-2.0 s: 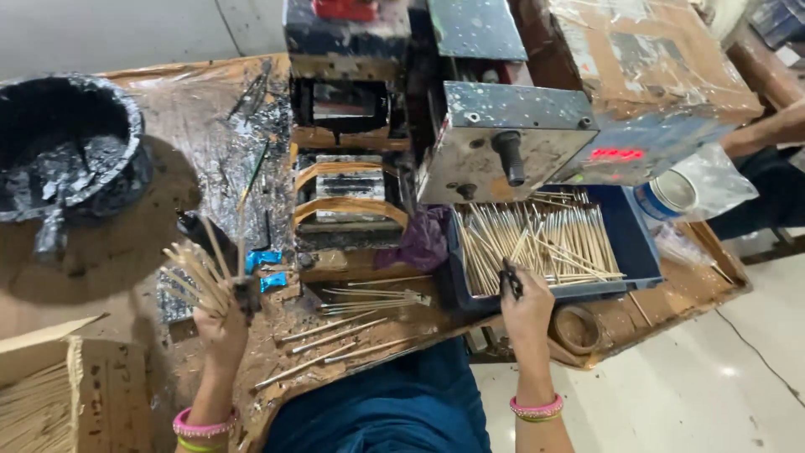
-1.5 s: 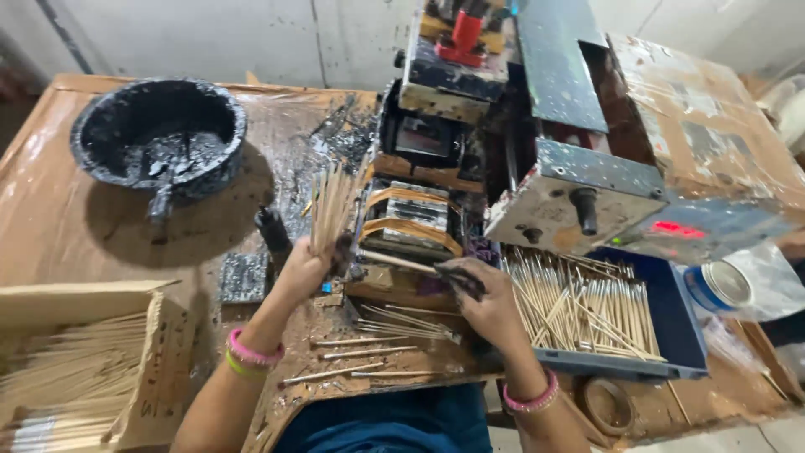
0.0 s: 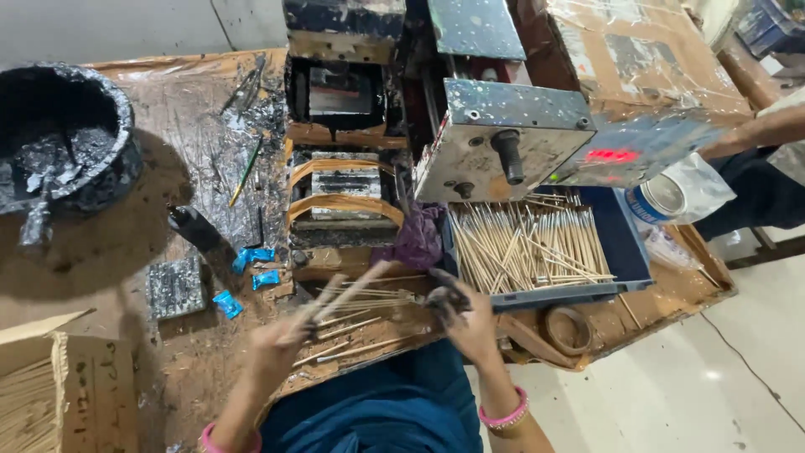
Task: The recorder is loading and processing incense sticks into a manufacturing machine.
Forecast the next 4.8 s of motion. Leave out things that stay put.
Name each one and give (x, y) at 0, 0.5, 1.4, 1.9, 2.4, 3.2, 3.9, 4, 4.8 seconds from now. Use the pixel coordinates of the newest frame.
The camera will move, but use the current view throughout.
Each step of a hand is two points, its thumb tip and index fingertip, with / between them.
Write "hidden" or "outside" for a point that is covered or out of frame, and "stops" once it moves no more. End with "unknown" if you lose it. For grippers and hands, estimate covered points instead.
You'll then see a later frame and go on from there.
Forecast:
bundle of wooden sticks: (321, 306) (235, 142) (203, 231) (348, 267) (255, 131) (194, 232) (243, 164) (249, 147) (255, 217)
thin wooden stick: (355, 288) (328, 188) (407, 225) hidden hidden hidden hidden hidden hidden
thin wooden stick: hidden hidden hidden (389, 276) (332, 175) (435, 231) hidden hidden hidden
thin wooden stick: hidden hidden hidden hidden hidden hidden (337, 204) (332, 179) (336, 199)
left hand: (303, 334)/(309, 319) (273, 183)/(278, 193) (236, 248)/(245, 237) (322, 296)/(328, 299) (282, 167)/(291, 174) (222, 254)/(239, 238) (268, 200)/(273, 212) (276, 179)/(282, 188) (267, 237)/(272, 236)
right hand: (439, 296)/(437, 282) (398, 207)/(375, 184) (451, 255)/(452, 240) (428, 267)/(423, 257) (395, 196)/(375, 175) (482, 274)/(482, 258) (406, 227)/(383, 202) (400, 202)/(377, 179) (405, 219)/(400, 209)

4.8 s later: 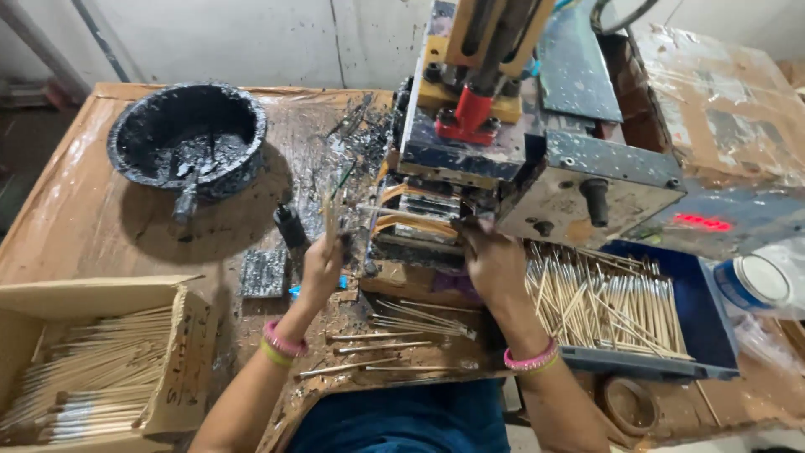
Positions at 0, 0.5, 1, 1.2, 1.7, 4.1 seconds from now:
bundle of wooden sticks: (330, 224) (385, 315) (330, 143) (334, 141) (329, 169) hidden
thin wooden stick: hidden (413, 316) (392, 191) (405, 186) (413, 200) hidden
left hand: (336, 243)/(340, 244) (356, 332)/(362, 318) (345, 177)/(353, 182) (359, 171)/(371, 166) (346, 191)/(363, 193) unknown
right hand: (468, 244)/(466, 234) (485, 324)/(484, 302) (454, 216)/(436, 197) (459, 213)/(451, 195) (461, 225)/(459, 217) (486, 319)/(490, 299)

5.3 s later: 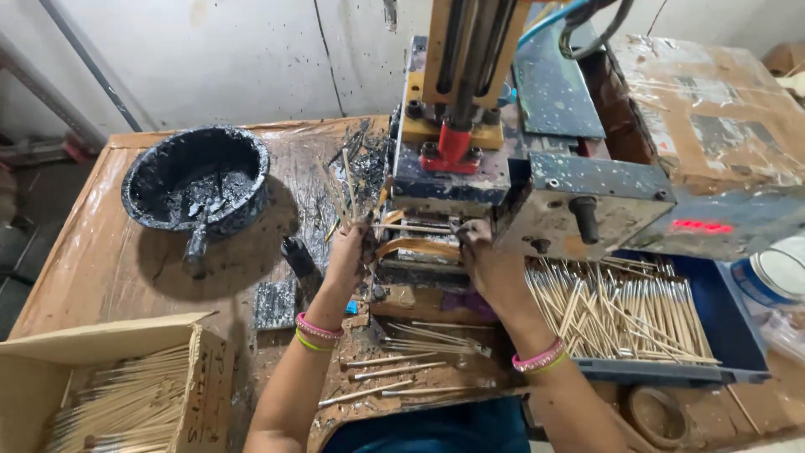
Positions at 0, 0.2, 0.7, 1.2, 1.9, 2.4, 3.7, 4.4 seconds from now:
bundle of wooden sticks: (342, 196) (309, 225) (425, 332) (359, 181) (370, 271) (411, 354) (332, 234) (404, 277)
thin wooden stick: (416, 228) (439, 255) hidden hidden hidden hidden hidden hidden
thin wooden stick: hidden hidden (452, 336) (414, 219) (429, 239) hidden hidden hidden
thin wooden stick: hidden hidden hidden hidden hidden (442, 338) (423, 236) hidden
left hand: (362, 219)/(365, 232) (331, 246)/(347, 235) (401, 344)/(409, 345) (373, 208)/(373, 220) (356, 297)/(365, 284) (382, 359)/(394, 340) (340, 242)/(342, 229) (391, 299)/(396, 307)
right hand: (469, 246)/(460, 234) (496, 286)/(493, 272) (491, 335)/(484, 324) (468, 242)/(453, 222) (481, 270)/(480, 257) (501, 347)/(503, 322) (476, 261)/(473, 250) (504, 306)/(501, 294)

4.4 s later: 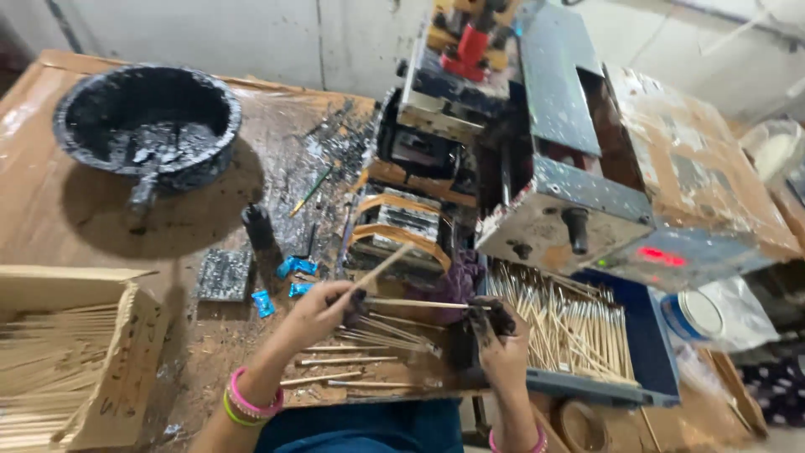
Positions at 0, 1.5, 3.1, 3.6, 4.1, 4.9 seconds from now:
bundle of wooden sticks: (375, 272) (381, 294) hidden hidden hidden hidden
thick bundle of wooden sticks: hidden hidden hidden outside (94, 250) (250, 337)
left hand: (357, 293)/(362, 302) (340, 304)/(352, 299) outside outside (17, 309)/(9, 294) (245, 370)/(255, 352)
right hand: (472, 315)/(472, 302) (479, 350)/(486, 332) unknown

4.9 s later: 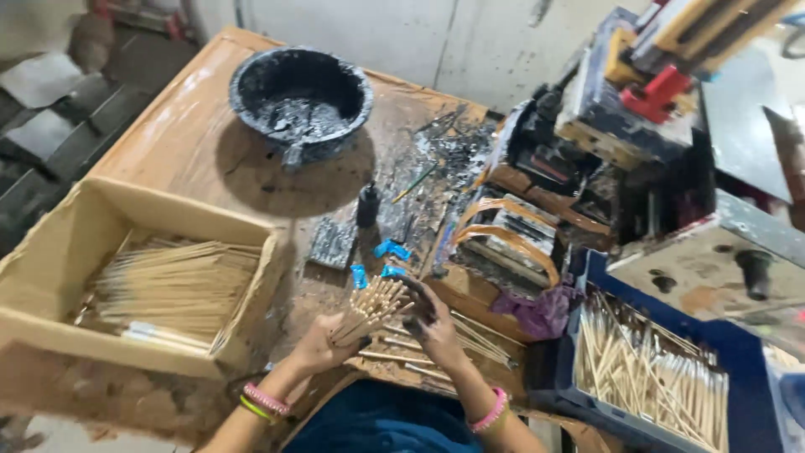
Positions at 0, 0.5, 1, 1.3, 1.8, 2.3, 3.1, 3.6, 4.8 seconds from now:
thick bundle of wooden sticks: (371, 312) (423, 184) (460, 156) (451, 164) (372, 243) (440, 166) (444, 154) (367, 254) (464, 152)
thin wooden stick: hidden (508, 250) (540, 223) (515, 221) hidden hidden hidden hidden hidden
thin wooden stick: hidden hidden hidden hidden hidden (519, 238) (528, 217) hidden hidden
left hand: (359, 340)/(370, 326) (441, 227)/(445, 219) (475, 199)/(477, 195) (462, 201)/(464, 198) (393, 287)/(397, 277) (452, 211)/(455, 202) (459, 195)/(461, 197) (389, 294)/(387, 285) (470, 194)/(472, 194)
right hand: (405, 313)/(409, 280) (572, 280)/(566, 259) (584, 268)/(586, 243) (574, 268)/(578, 251) (633, 380)/(645, 364) (575, 282)/(567, 256) (575, 258)/(580, 244) (632, 396)/(648, 383) (584, 263)/(577, 245)

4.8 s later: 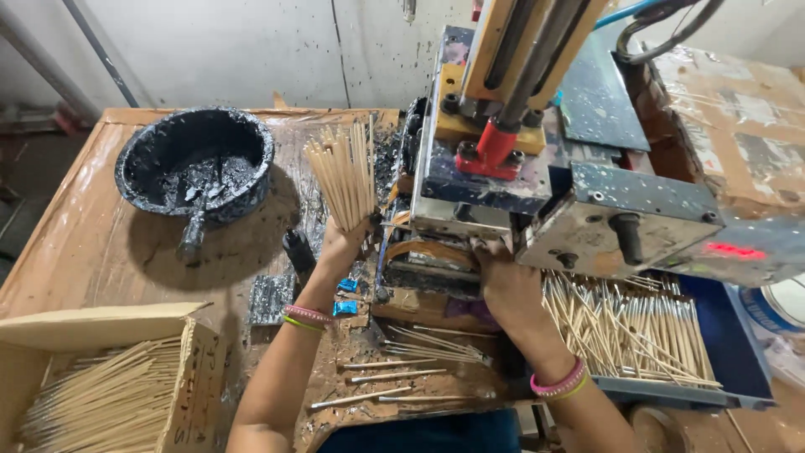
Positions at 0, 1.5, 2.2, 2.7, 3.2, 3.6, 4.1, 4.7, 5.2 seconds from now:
thick bundle of wooden sticks: (345, 180) (338, 178) (295, 260) (378, 301) (342, 178) (344, 178) (280, 277) (339, 224) (345, 173)
thin wooden stick: hidden (422, 225) (534, 285) hidden hidden hidden hidden hidden hidden
thin wooden stick: hidden hidden hidden (459, 341) (418, 224) (404, 218) (559, 294) hidden hidden
thin wooden stick: hidden hidden hidden hidden hidden hidden hidden (419, 281) (417, 221)
left hand: (365, 219)/(368, 218) (365, 212)/(368, 211) (328, 294)/(325, 282) (381, 344)/(394, 326) (368, 215)/(370, 215) (368, 215)/(373, 207) (316, 311)/(317, 299) (359, 263)/(363, 246) (367, 209)/(370, 214)
right hand: (484, 259)/(474, 243) (485, 255)/(470, 228) (551, 327)/(556, 314) (499, 337)/(493, 332) (478, 259)/(465, 235) (478, 248)/(471, 230) (570, 341)/(577, 326) (480, 303)/(471, 287) (475, 247)/(463, 226)

